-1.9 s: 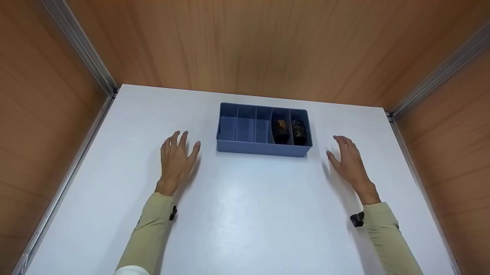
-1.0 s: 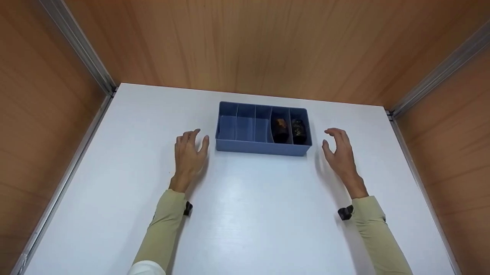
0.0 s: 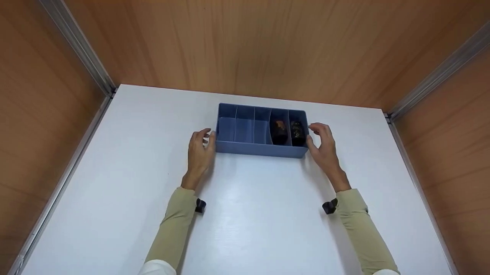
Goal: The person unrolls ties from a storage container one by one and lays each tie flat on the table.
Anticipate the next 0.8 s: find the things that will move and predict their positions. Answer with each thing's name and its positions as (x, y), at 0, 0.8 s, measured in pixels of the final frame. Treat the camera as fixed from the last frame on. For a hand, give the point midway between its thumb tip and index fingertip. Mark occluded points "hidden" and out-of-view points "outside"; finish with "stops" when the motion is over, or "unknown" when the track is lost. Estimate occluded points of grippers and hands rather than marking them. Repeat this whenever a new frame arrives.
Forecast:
right hand: (305, 131) (295, 129)

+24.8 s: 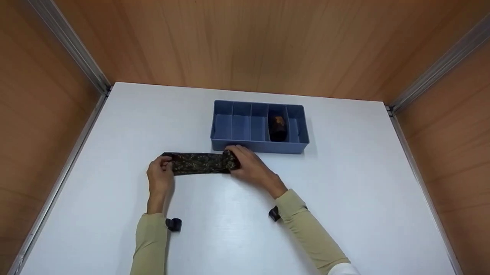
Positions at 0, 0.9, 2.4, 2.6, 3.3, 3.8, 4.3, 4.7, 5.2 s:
dark green floral tie: (201, 163) (206, 163) (213, 163) (214, 162) (217, 163) (220, 163) (223, 163) (225, 163) (228, 163)
right hand: (224, 161) (234, 161) (247, 161) (250, 161) (256, 162) (261, 162) (266, 162) (272, 162) (278, 163)

